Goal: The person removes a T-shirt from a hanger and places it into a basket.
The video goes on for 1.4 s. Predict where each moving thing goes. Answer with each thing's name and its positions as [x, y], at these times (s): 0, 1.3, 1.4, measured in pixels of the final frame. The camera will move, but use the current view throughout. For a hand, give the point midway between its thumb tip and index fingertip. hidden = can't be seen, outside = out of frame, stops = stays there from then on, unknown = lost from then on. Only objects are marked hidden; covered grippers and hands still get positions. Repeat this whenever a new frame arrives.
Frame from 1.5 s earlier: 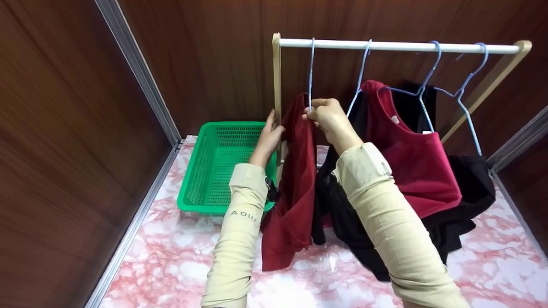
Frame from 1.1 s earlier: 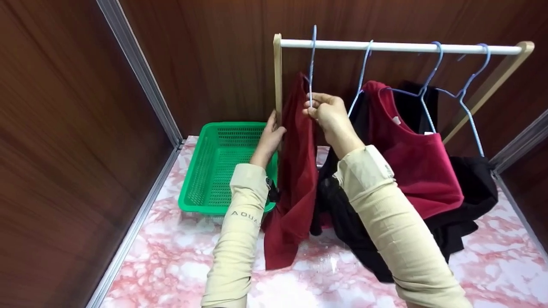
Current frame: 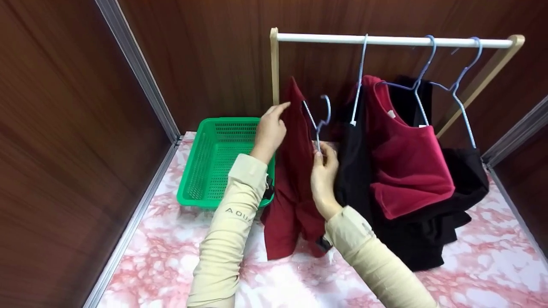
dark red T-shirt: [294, 180] [300, 188] [299, 190]
blue wire hanger: [316, 135] [323, 160] [322, 162]
left hand: [289, 107] [304, 117] [297, 113]
right hand: [320, 145] [329, 159] [328, 162]

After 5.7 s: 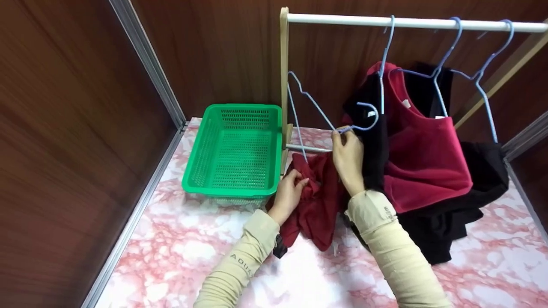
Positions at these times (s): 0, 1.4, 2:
blue wire hanger: [325, 133] [327, 116] [340, 102]
left hand: [310, 177] [302, 191] [306, 181]
right hand: [339, 130] [339, 103] [345, 87]

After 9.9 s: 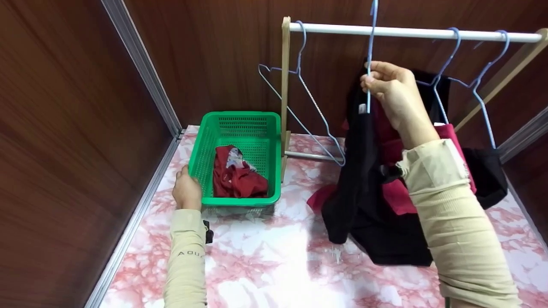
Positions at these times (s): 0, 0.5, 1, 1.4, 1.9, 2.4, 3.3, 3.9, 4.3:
black T-shirt: [360, 175] [357, 171] [359, 176] [359, 180] [354, 181] [350, 182] [347, 186] [344, 190] [342, 193]
blue wire hanger: [369, 79] [369, 87] [375, 112] [379, 123] [378, 134] [377, 145] [374, 158] [369, 166] [367, 171]
right hand: [367, 70] [367, 81] [376, 110] [385, 120] [386, 130] [384, 140] [383, 154] unknown

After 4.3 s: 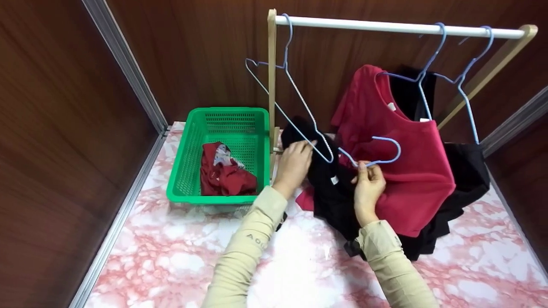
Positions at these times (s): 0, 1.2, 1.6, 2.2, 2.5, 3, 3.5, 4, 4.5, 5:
black T-shirt: [330, 190] [331, 195] [331, 196] [332, 197] [333, 198] [331, 208] [331, 208] [338, 206] [343, 214] [345, 214]
blue wire hanger: [355, 167] [346, 174] [346, 173] [351, 168] [352, 164] [346, 151] [335, 147] [335, 141] [349, 119] [352, 95]
right hand: [364, 160] [358, 169] [359, 169] [370, 164] [372, 158] [365, 142] [351, 144] [353, 146] [362, 112] [360, 75]

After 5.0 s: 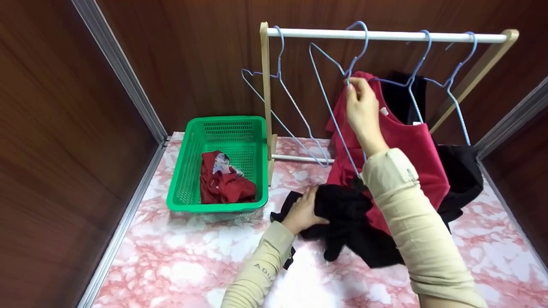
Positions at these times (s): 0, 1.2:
blue wire hanger: [344, 101] [305, 101]
left hand: [327, 201] [330, 213]
right hand: [351, 82] [312, 87]

